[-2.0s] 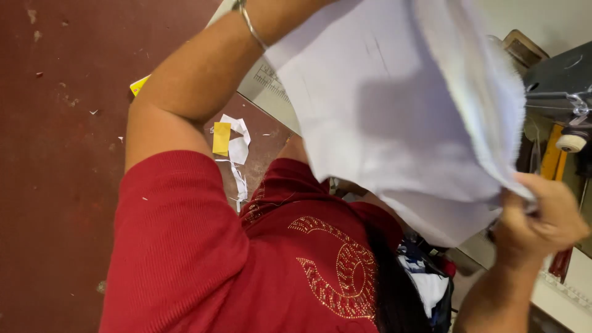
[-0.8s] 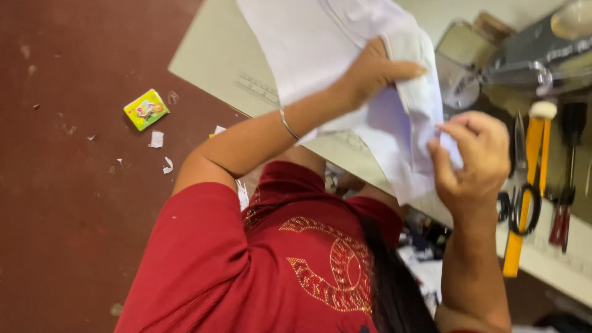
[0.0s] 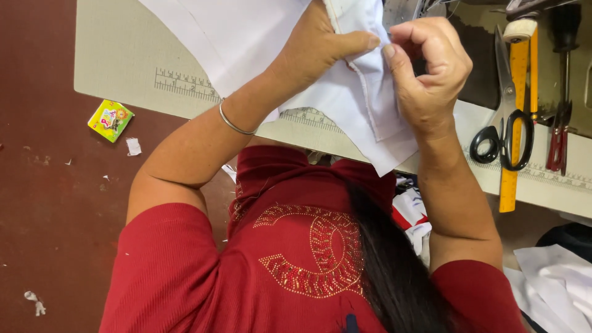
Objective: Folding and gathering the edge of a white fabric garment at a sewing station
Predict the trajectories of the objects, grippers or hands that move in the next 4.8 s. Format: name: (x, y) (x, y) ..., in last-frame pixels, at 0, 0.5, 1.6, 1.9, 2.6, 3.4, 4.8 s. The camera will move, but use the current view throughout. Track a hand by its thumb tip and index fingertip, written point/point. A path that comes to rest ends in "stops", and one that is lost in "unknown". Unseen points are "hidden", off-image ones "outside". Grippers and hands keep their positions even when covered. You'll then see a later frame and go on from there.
white fabric garment: (324, 79) (288, 26) (286, 20) (300, 31) (334, 94) (338, 91) (333, 93)
left hand: (377, 42)/(360, 35) (391, 55)/(345, 53) (388, 55)/(342, 44) (380, 51)/(344, 45) (372, 53)/(343, 66) (377, 55)/(347, 73) (378, 58)/(349, 77)
right hand: (389, 41)/(391, 35) (391, 41)/(385, 49) (396, 48)/(396, 52) (400, 48)/(399, 59) (387, 44)/(385, 50) (395, 48)/(391, 55) (396, 52)/(392, 61)

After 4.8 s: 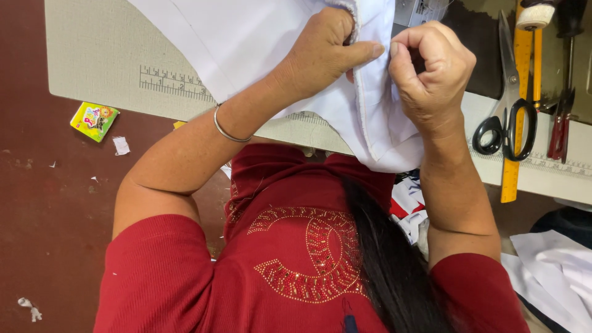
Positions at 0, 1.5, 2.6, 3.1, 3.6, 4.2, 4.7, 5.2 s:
white fabric garment: (333, 88) (336, 93) (330, 92) (331, 80) (342, 85) (357, 86) (357, 91) (342, 84)
left hand: (380, 50)/(349, 70) (369, 49)/(334, 47) (376, 54)/(359, 54) (360, 8)/(337, 17) (382, 57)/(367, 46) (390, 52)/(380, 31) (389, 44)/(381, 46) (383, 31)/(364, 36)
right hand: (400, 42)/(395, 53) (401, 49)/(400, 55) (370, 58)/(391, 62) (387, 70)/(407, 85) (414, 72)/(414, 86) (436, 56)/(425, 46) (408, 59)/(401, 61) (407, 75)/(402, 83)

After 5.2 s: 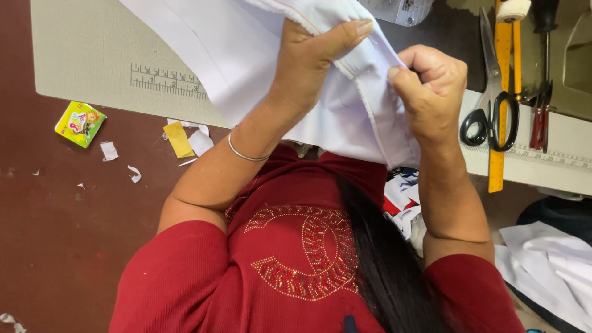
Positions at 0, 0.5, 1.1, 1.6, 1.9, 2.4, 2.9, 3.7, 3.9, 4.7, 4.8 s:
white fabric garment: (333, 79) (346, 93) (284, 60) (282, 60) (284, 61) (285, 61) (283, 61) (325, 107) (322, 100) (320, 94) (318, 96)
left hand: (370, 25)/(353, 30) (386, 59)/(373, 56) (386, 59)/(362, 71) (388, 63)/(359, 76) (383, 73)/(357, 78) (382, 72)/(346, 79) (381, 73)/(346, 84) (399, 69)/(363, 66) (394, 56)/(368, 62) (407, 53)/(372, 42) (406, 54)/(373, 38)
right hand: (395, 69)/(391, 77) (410, 62)/(403, 75) (406, 57)/(405, 66) (404, 65)/(408, 68) (403, 64)/(405, 67) (401, 61)/(402, 65) (420, 68)/(419, 69) (442, 69)/(439, 75) (444, 47)/(456, 72) (417, 62)/(416, 61) (414, 62)/(414, 61)

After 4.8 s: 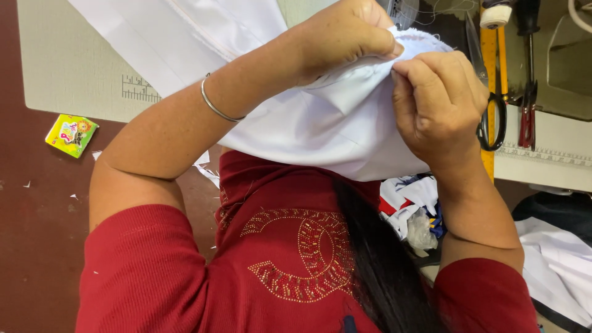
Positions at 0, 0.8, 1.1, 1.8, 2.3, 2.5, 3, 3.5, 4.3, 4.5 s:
white fabric garment: (310, 102) (312, 106) (312, 107) (311, 114) (293, 113) (288, 114) (290, 107) (302, 125) (302, 115) (298, 115)
left hand: (395, 59)/(361, 45) (401, 54)/(367, 44) (401, 53)/(364, 44) (397, 59)/(366, 50) (394, 100)/(394, 93) (385, 105)/(389, 95) (361, 104)/(363, 92) (321, 77)/(348, 71) (323, 93)/(306, 78) (290, 69)/(295, 67)
right hand: (402, 67)/(403, 66) (405, 85)/(404, 79) (387, 80)/(393, 71) (395, 94)/(386, 96) (409, 93)/(400, 88) (404, 96)/(398, 94) (417, 113)/(412, 112) (432, 102)/(422, 106) (386, 114)/(380, 119) (392, 108)/(386, 116)

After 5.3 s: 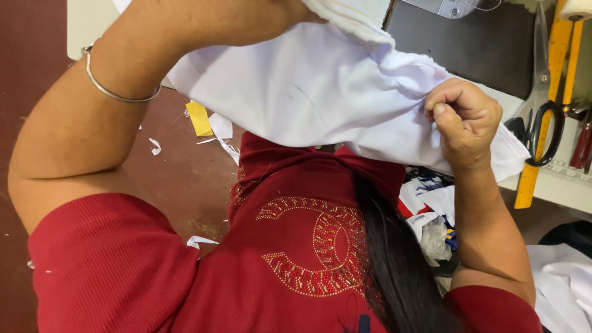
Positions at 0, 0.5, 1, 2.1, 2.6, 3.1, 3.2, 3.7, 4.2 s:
white fabric garment: (324, 88) (324, 91) (321, 89) (316, 84) (312, 79) (304, 94) (308, 103) (307, 99) (305, 110)
left hand: (290, 30)/(284, 23) (308, 59)/(303, 37) (331, 63)/(324, 45) unknown
right hand: (438, 104)/(429, 110) (437, 106)/(428, 110) (435, 104)/(427, 110) (439, 109)/(432, 115) (440, 109)/(433, 115) (460, 104)/(451, 109) (470, 102)/(463, 105) (451, 113)/(442, 116) (478, 114)/(467, 116)

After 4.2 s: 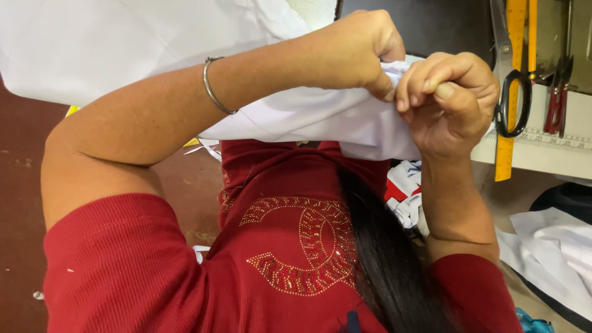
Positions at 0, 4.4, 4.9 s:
white fabric garment: (268, 106) (337, 64) (328, 72)
right hand: (437, 88)/(428, 91) (497, 44)/(480, 27) (497, 43)/(480, 29)

